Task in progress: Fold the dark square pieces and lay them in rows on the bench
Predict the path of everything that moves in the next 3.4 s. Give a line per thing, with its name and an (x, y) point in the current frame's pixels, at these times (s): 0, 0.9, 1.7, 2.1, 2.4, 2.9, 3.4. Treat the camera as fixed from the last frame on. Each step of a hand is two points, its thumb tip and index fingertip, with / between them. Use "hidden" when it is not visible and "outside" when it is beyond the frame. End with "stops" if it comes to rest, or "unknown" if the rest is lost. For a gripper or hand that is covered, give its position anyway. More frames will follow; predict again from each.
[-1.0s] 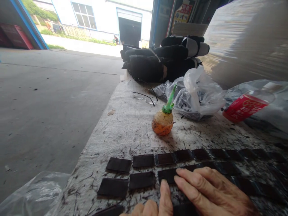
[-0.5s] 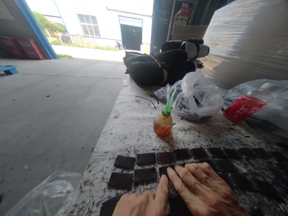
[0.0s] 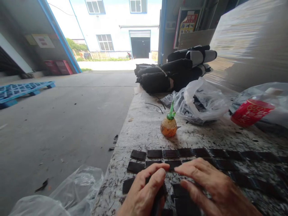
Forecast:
stack of dark fabric pieces: hidden (167, 189) (149, 172) (162, 177) (159, 174) (156, 172) (148, 163)
dark fabric piece: hidden hidden (182, 172) (181, 180) (178, 178) (177, 175) (164, 166)
right hand: (185, 182)/(173, 173) (176, 200)/(187, 201) (186, 176)/(188, 176) (186, 181)/(190, 184) (184, 180)/(186, 181) (186, 176)/(190, 177) (175, 190)/(163, 167)

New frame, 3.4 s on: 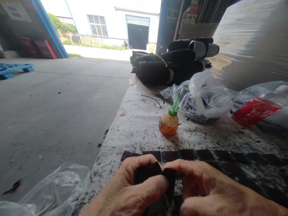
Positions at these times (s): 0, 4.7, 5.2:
dark fabric piece: (169, 179) (171, 155) (167, 155)
right hand: outside/(165, 177) (188, 152)/(182, 152) (187, 170)/(172, 160)

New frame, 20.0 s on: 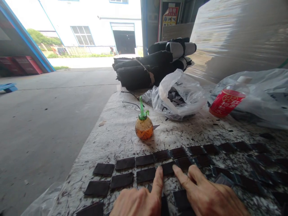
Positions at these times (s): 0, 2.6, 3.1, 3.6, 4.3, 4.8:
right hand: (199, 189)/(173, 168) (239, 178)/(224, 176) (230, 185)/(212, 178) (196, 191)/(183, 195) (164, 152)/(167, 159) (159, 150)/(153, 151)

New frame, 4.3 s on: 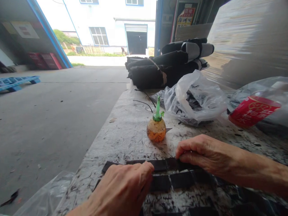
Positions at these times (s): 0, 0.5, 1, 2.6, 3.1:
dark fabric piece: (176, 163) (170, 162) (171, 163) (173, 161) (174, 161)
left hand: (145, 177)/(145, 188) (153, 182)/(161, 174) (155, 186)/(166, 164) unknown
right hand: (180, 158)/(185, 168) (173, 155)/(166, 155) (172, 157)/(168, 160) (184, 156)/(174, 155) (192, 153)/(179, 154)

